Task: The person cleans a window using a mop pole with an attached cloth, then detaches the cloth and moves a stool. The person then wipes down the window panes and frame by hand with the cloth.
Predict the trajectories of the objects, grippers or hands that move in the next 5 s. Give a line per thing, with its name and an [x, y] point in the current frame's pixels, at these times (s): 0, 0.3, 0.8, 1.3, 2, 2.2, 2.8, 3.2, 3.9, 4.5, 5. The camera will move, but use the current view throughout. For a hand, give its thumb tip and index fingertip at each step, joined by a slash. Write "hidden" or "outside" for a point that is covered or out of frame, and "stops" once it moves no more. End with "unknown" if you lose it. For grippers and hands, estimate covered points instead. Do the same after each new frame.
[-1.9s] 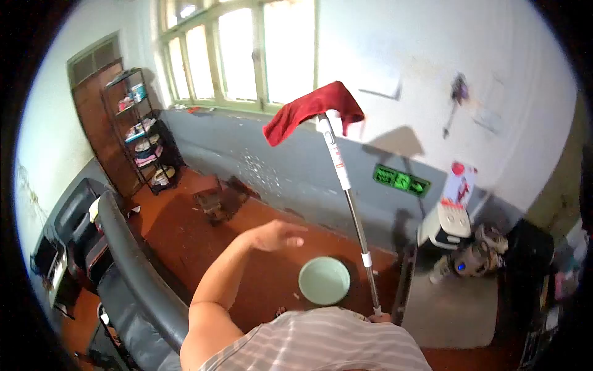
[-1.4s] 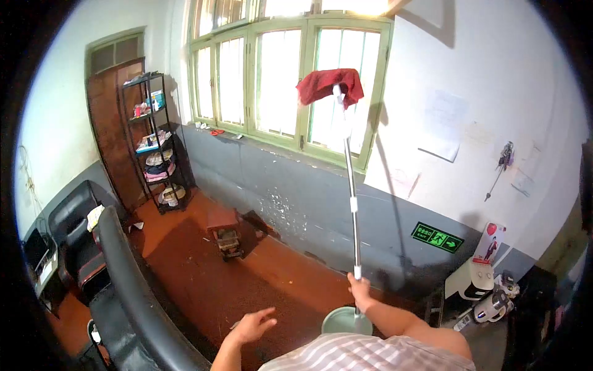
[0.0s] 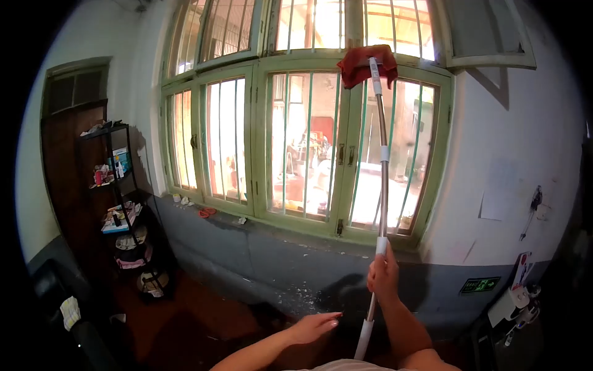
metal mop pole with white head: [385, 181] [365, 176] [369, 170] [328, 139] [272, 118] [279, 122] [287, 95] [271, 112] [329, 128] [315, 116] [326, 125]
red cloth: [367, 65] [349, 71] [361, 69] [306, 32] [235, 49] [233, 49] [233, 28] [225, 50] [275, 37] [261, 28] [279, 41]
left hand: [334, 324]/[339, 314] [344, 314]/[358, 318] [350, 297]/[353, 305] [338, 249]/[340, 254] [307, 203]/[305, 191] [317, 209]/[309, 194] [317, 202]/[305, 179] [308, 195]/[295, 176] [359, 230]/[352, 219] [343, 228]/[328, 195] [359, 227]/[360, 209]
right hand: [378, 256]/[383, 239] [359, 241]/[361, 229] [350, 279]/[349, 266] [330, 280]/[340, 254] [288, 234]/[297, 210] [299, 244]/[305, 219] [303, 244]/[316, 220] [297, 234]/[308, 213] [341, 265]/[353, 244] [331, 263]/[340, 243] [347, 250]/[359, 229]

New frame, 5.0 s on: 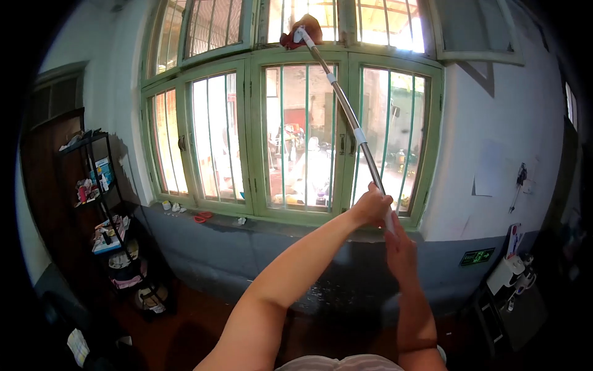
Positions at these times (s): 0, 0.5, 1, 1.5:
metal mop pole with white head: [351, 117] [386, 121] [398, 126] [441, 136]
red cloth: [303, 32] [345, 23] [350, 32] [417, 34]
left hand: [386, 212]/[384, 195] [410, 217]/[395, 196] [427, 222]/[410, 198] [445, 242]/[432, 210]
right hand: [388, 233]/[395, 213] [407, 255]/[415, 235] [427, 256]/[435, 236] [435, 276]/[441, 258]

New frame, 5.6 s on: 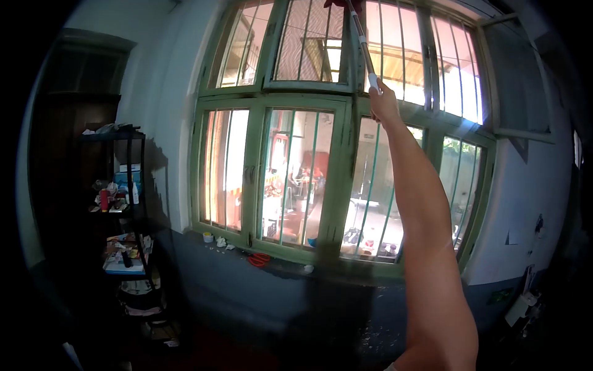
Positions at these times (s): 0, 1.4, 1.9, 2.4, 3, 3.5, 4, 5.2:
metal mop pole with white head: hidden hidden hidden [300, 165] [325, 151] [338, 153] [351, 156] [529, 233]
red cloth: hidden hidden hidden [269, 82] [290, 73] [294, 71] [298, 70] [530, 142]

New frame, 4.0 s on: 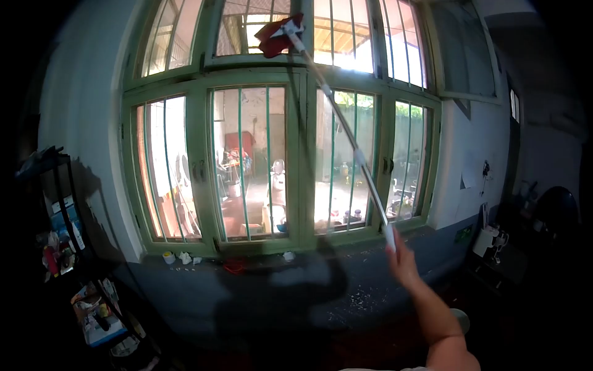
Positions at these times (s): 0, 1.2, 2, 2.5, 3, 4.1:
metal mop pole with white head: [347, 130] [499, 180] [471, 135] [484, 138] [495, 140] [505, 136]
red cloth: [279, 35] [494, 110] [462, 84] [467, 85] [471, 87] [487, 75]
left hand: outside/[259, 370] [502, 234]/[499, 219] [429, 254]/[430, 242] unknown
right hand: [390, 248]/[397, 226] [496, 268]/[504, 256] [467, 196]/[473, 188] unknown

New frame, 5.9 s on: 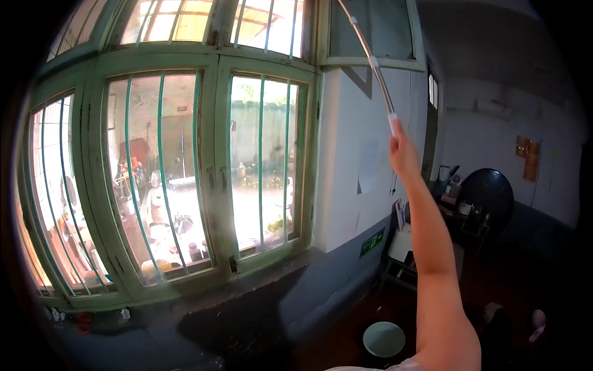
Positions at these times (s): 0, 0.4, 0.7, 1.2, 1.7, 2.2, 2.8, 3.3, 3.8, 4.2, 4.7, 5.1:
metal mop pole with white head: [366, 46] [368, 136] [396, 138] [398, 215] [376, 320] [396, 344] [378, 366] outside [500, 348] [477, 355] [471, 353] [465, 356]
red cloth: hidden [323, 43] [354, 46] [365, 85] [293, 249] [316, 309] [322, 361] [320, 352] [324, 348] [358, 337] [381, 334] [366, 348]
left hand: outside outside outside [391, 352]/[391, 346] [405, 320]/[399, 316] outside/[436, 356] [331, 339]/[332, 337] [306, 338]/[314, 340] [315, 334]/[327, 336] [348, 327]/[352, 329] [370, 324]/[373, 327] [356, 339]/[358, 341]
right hand: [392, 140]/[397, 119] [408, 260]/[414, 239] [466, 265]/[471, 243] [476, 342]/[475, 319] outside [358, 329]/[360, 299] outside/[362, 366] outside/[371, 370] [470, 357]/[455, 342] [483, 340]/[485, 339] [479, 337]/[475, 337] [475, 343]/[470, 334]

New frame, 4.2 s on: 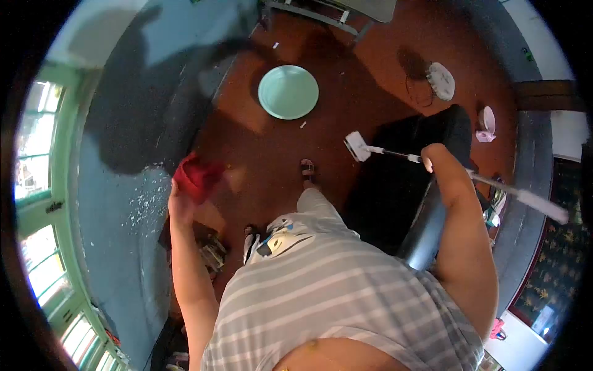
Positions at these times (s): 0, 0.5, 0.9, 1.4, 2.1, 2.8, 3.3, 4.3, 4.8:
metal mop pole with white head: [419, 160] [412, 137] [404, 138] [410, 122] [392, 122] [380, 125] [371, 126] [371, 126] hidden
red cloth: [198, 177] [234, 155] [220, 188] [209, 237] [204, 316] [228, 335] [246, 318] [230, 288] [223, 240]
wooden stool with red-brown seat: [208, 250] [208, 250] [208, 250] [208, 250] [208, 250] [208, 250] [207, 258] [242, 188] [216, 198]
left hand: [172, 177]/[186, 167] [199, 156]/[215, 147] [191, 192]/[202, 182] [180, 253]/[188, 241] [198, 346]/[193, 333] [228, 353]/[227, 346] [239, 334]/[245, 329] [221, 300]/[226, 295] [216, 231]/[216, 234]
right hand: [429, 169]/[431, 166] [423, 133]/[418, 127] [416, 142]/[410, 121] [430, 137]/[430, 113] [386, 153]/[387, 133] [216, 254]/[218, 250] [218, 240]/[220, 237] [257, 185]/[260, 187] [216, 176]/[222, 166]

